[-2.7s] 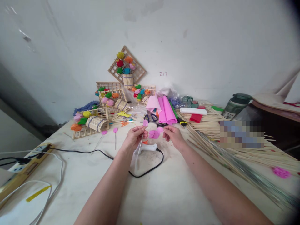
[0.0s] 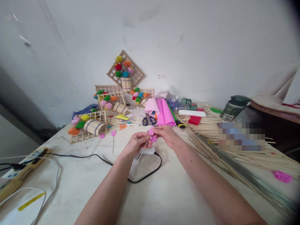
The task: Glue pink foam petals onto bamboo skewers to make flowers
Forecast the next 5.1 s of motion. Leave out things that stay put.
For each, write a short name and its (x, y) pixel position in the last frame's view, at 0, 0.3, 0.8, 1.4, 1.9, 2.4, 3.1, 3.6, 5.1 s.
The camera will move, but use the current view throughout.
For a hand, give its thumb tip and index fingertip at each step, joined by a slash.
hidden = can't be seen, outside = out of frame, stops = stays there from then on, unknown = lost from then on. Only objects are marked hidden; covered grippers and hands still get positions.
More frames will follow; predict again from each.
bamboo skewer with pink foam head: (146, 144) (147, 145) (149, 143) (149, 142) (148, 144) (148, 145) (149, 144) (149, 145) (151, 141)
right hand: (152, 130)/(151, 132) (152, 130)/(153, 132) (154, 126)/(151, 127) (152, 129)/(151, 131) (158, 120)/(154, 123) (156, 123)/(154, 128) (153, 128)/(154, 128) (152, 129)/(153, 131) (152, 130)/(152, 131)

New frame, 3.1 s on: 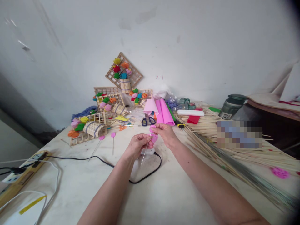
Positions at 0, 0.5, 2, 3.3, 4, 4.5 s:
bamboo skewer with pink foam head: (148, 144) (148, 145) (150, 141) (152, 140) (145, 138) (106, 145)
pink foam petal: (152, 129) (154, 130) (154, 128) (156, 127) (151, 125) (109, 136)
left hand: (152, 137)/(152, 140) (152, 139)/(152, 141) (154, 139)/(153, 142) (154, 140)/(153, 143) (147, 137)/(146, 139) (110, 141)/(110, 141)
right hand: (152, 128)/(153, 129) (150, 130)/(152, 131) (150, 130)/(151, 131) (154, 126)/(152, 126) (160, 120)/(159, 122) (160, 121)/(158, 123)

